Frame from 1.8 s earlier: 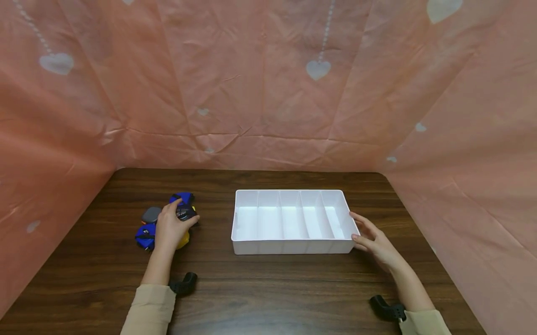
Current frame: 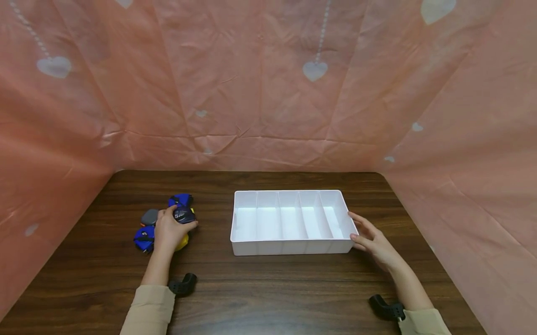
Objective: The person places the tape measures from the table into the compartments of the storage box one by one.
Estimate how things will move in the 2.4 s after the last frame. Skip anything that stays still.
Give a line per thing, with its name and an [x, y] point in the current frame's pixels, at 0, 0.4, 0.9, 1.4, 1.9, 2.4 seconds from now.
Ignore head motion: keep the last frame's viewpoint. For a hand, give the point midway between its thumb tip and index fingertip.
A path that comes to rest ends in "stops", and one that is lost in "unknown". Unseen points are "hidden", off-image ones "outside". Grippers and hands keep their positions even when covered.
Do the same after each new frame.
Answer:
black tape measure: [184, 216] [183, 214] [183, 210] [185, 205] [193, 202] [201, 202]
left hand: [191, 213] [189, 211] [191, 206] [194, 202] [202, 198] [212, 199]

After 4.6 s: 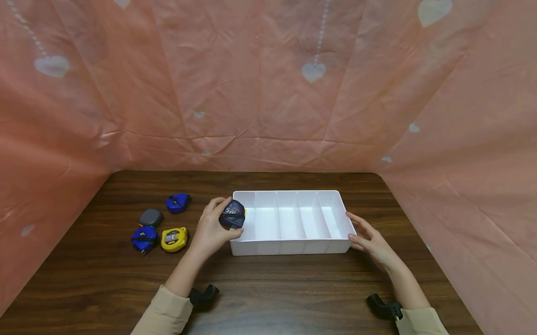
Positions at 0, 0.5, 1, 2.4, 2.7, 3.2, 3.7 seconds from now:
black tape measure: [232, 215] [234, 215] [237, 216] [244, 220] [245, 225] [243, 219] [244, 218]
left hand: [242, 214] [244, 215] [248, 215] [256, 219] [253, 220] [250, 217] [243, 212]

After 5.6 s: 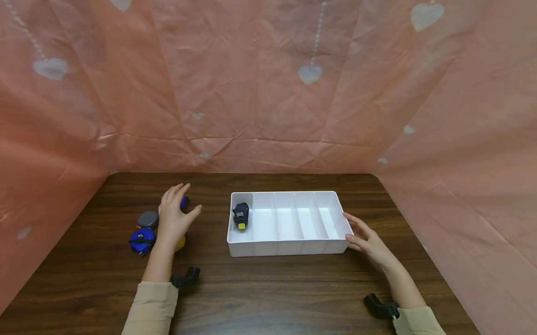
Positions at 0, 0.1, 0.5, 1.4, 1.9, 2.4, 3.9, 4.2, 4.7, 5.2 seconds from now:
blue tape measure: [179, 203] [179, 203] [179, 203] [179, 203] [178, 202] [177, 202] [180, 196] [181, 196] [184, 194] [189, 193]
left hand: [200, 195] [198, 196] [193, 196] [189, 194] [186, 194] [183, 198] [185, 195] [187, 194] [190, 193] [196, 191]

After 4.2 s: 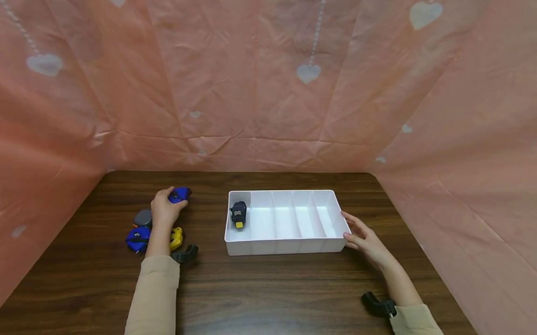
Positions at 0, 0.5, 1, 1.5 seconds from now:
blue tape measure: [179, 195] [181, 193] [186, 192] [196, 192]
left hand: [184, 193] [187, 192] [194, 190] [205, 189]

